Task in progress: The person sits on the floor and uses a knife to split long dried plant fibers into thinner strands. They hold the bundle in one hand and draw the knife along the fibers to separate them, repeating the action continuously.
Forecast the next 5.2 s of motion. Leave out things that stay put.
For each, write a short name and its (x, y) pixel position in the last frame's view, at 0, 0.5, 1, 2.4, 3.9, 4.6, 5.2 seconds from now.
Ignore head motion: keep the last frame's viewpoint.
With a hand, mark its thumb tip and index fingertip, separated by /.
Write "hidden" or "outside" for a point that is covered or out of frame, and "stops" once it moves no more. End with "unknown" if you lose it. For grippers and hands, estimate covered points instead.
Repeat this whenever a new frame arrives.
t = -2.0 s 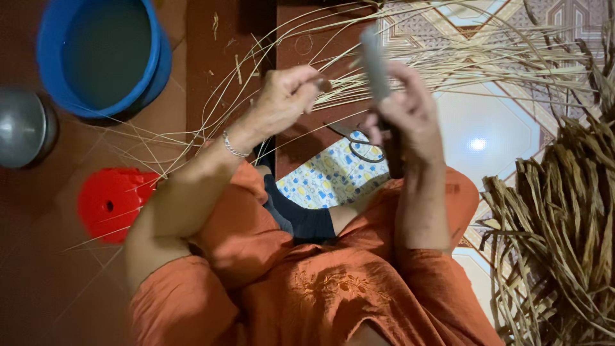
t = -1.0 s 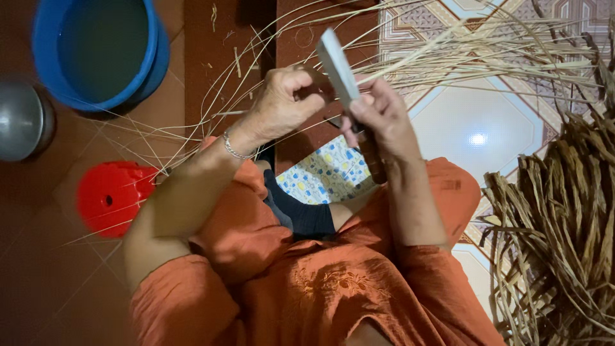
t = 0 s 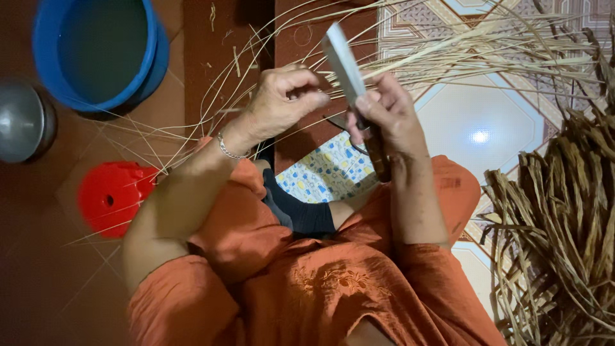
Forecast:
cleaver knife with wooden handle: (359, 104) (431, 81) (357, 100) (353, 101) (382, 91) (344, 144) (342, 138)
long pale fiber strip: (423, 55) (399, 63) (415, 52) (418, 49) (344, 14) (393, 29) (349, 32)
left hand: (321, 96)/(322, 91) (302, 92)/(306, 93) (324, 101)/(328, 101) (322, 102)/(330, 97) (278, 65)/(285, 59) (329, 93)/(331, 88) (325, 98)/(326, 80)
right hand: (365, 96)/(365, 81) (432, 68)/(433, 38) (354, 94)/(355, 92) (351, 96)/(354, 91) (381, 93)/(381, 48) (340, 141)/(322, 95) (344, 138)/(329, 88)

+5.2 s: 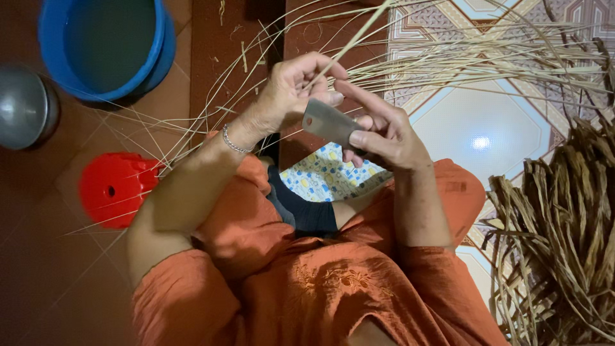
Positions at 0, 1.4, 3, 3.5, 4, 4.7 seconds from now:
cleaver knife with wooden handle: (352, 136) (386, 93) (574, 118) (612, 154) (597, 133) (557, 108)
long pale fiber strip: (365, 29) (441, 46) outside hidden hidden hidden
left hand: (336, 95)/(338, 77) (335, 90)/(340, 87) outside unknown
right hand: (354, 136)/(341, 85) (387, 86)/(393, 75) outside/(614, 107) outside outside (601, 73)/(606, 55)

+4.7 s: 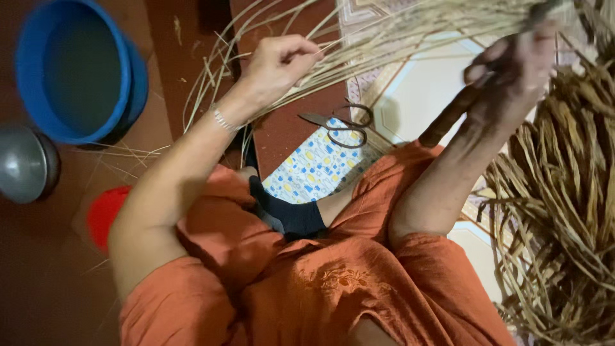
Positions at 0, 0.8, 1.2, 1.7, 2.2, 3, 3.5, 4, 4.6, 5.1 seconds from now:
cleaver knife with wooden handle: (492, 75) (329, 77) (288, 108) (301, 96) (283, 107) (319, 82) (280, 105) (296, 96) (328, 76) (348, 69)
long pale fiber strip: (404, 24) (342, 44) (333, 49) (342, 45) (341, 47) (343, 50) (346, 44) (355, 41) (349, 57) (352, 55)
left hand: (315, 61)/(320, 60) (263, 102)/(265, 97) (267, 102)/(275, 100) (268, 104)/(271, 103) (267, 102)/(276, 107) (254, 108)/(258, 105) (266, 106)/(274, 107) (264, 112)/(270, 107) (241, 112)/(247, 107) (229, 115)/(235, 108)
right hand: (523, 32)/(528, 11) (327, 71)/(332, 54) (289, 105)/(289, 89) (301, 94)/(305, 77) (283, 107)/(284, 92) (318, 79)/(326, 64) (279, 106)/(280, 94) (298, 93)/(302, 85) (329, 73)/(335, 70) (351, 62)/(358, 59)

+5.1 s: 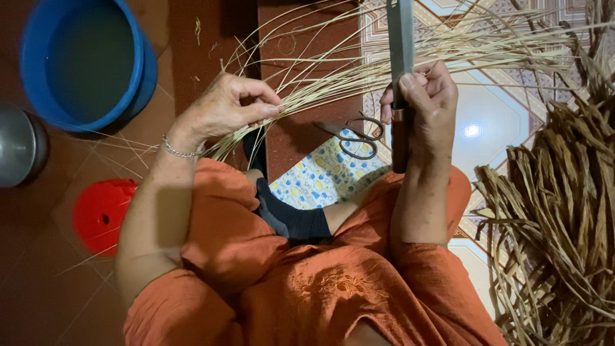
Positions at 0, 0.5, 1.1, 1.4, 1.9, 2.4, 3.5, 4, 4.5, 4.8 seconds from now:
cleaver knife with wooden handle: (402, 82) (349, 105) (403, 83) (387, 86) (401, 80) (465, 80) (420, 85) (329, 116) (356, 101) (377, 91)
long pale fiber strip: (408, 69) (417, 63) (414, 73) (412, 72) (412, 70) (388, 61) (393, 83) (393, 67) (410, 59) (404, 68)
left hand: (277, 112)/(281, 107) (313, 109)/(312, 111) (279, 106)/(281, 108) (293, 114)/(296, 108) (285, 106)/(288, 108) (268, 101)/(270, 103) (280, 122)/(288, 124) (310, 112)/(311, 117) (307, 114)/(313, 110) (286, 112)/(292, 107)
right hand: (406, 76)/(412, 74) (351, 99)/(357, 97) (407, 80)/(410, 78) (388, 84)/(394, 83) (405, 80)/(410, 80) (474, 67)/(473, 66) (420, 72)/(428, 74) (332, 116)/(331, 98) (358, 99)/(361, 89) (380, 88)/(385, 82)

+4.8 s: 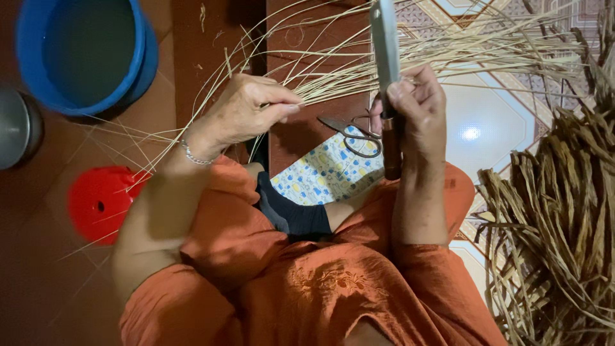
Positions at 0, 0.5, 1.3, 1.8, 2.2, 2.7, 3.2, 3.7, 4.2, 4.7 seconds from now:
cleaver knife with wooden handle: (389, 88) (344, 107) (401, 83) (435, 79) (412, 81) (445, 80) (481, 81) (398, 87) (512, 90) (333, 112)
long pale fiber strip: (418, 65) (428, 64) (419, 70) (417, 71) (426, 69) (412, 72) (299, 24) (395, 72) (378, 65) (403, 68)
left hand: (295, 107)/(301, 102) (317, 104)/(318, 110) (296, 99)/(301, 97) (271, 87)/(275, 86) (293, 98)/(296, 89) (257, 81)/(259, 83) (256, 71)/(262, 70) (310, 107)/(313, 97) (284, 93)/(286, 94) (318, 104)/(320, 107)
right hand: (392, 85)/(397, 79) (347, 108)/(345, 90) (406, 83)/(403, 86) (440, 74)/(432, 69) (421, 79)/(416, 82) (452, 75)/(443, 66) (487, 67)/(487, 38) (401, 81)/(407, 70) (529, 68)/(543, 36) (334, 109)/(333, 98)

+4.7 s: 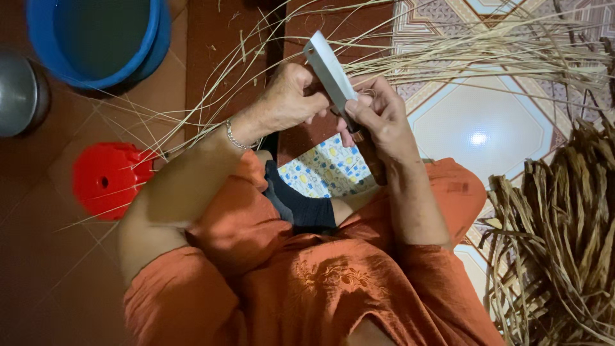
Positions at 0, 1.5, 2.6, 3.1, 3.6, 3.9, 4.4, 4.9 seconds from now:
cleaver knife with wooden handle: (347, 106) (374, 91) (429, 78) (574, 120) (574, 114) (570, 110) (550, 96) (378, 102)
long pale fiber strip: (423, 63) (426, 57) (408, 61) (225, 39) hidden hidden hidden hidden
long pale fiber strip: hidden hidden hidden hidden hidden hidden (472, 35) (426, 53)
left hand: (331, 96)/(333, 100) (318, 97)/(322, 93) (290, 79)/(292, 80) outside unknown
right hand: (349, 102)/(348, 90) (378, 85)/(382, 79) (434, 65)/(439, 51) outside outside outside (590, 71)/(587, 53) (383, 96)/(377, 66)

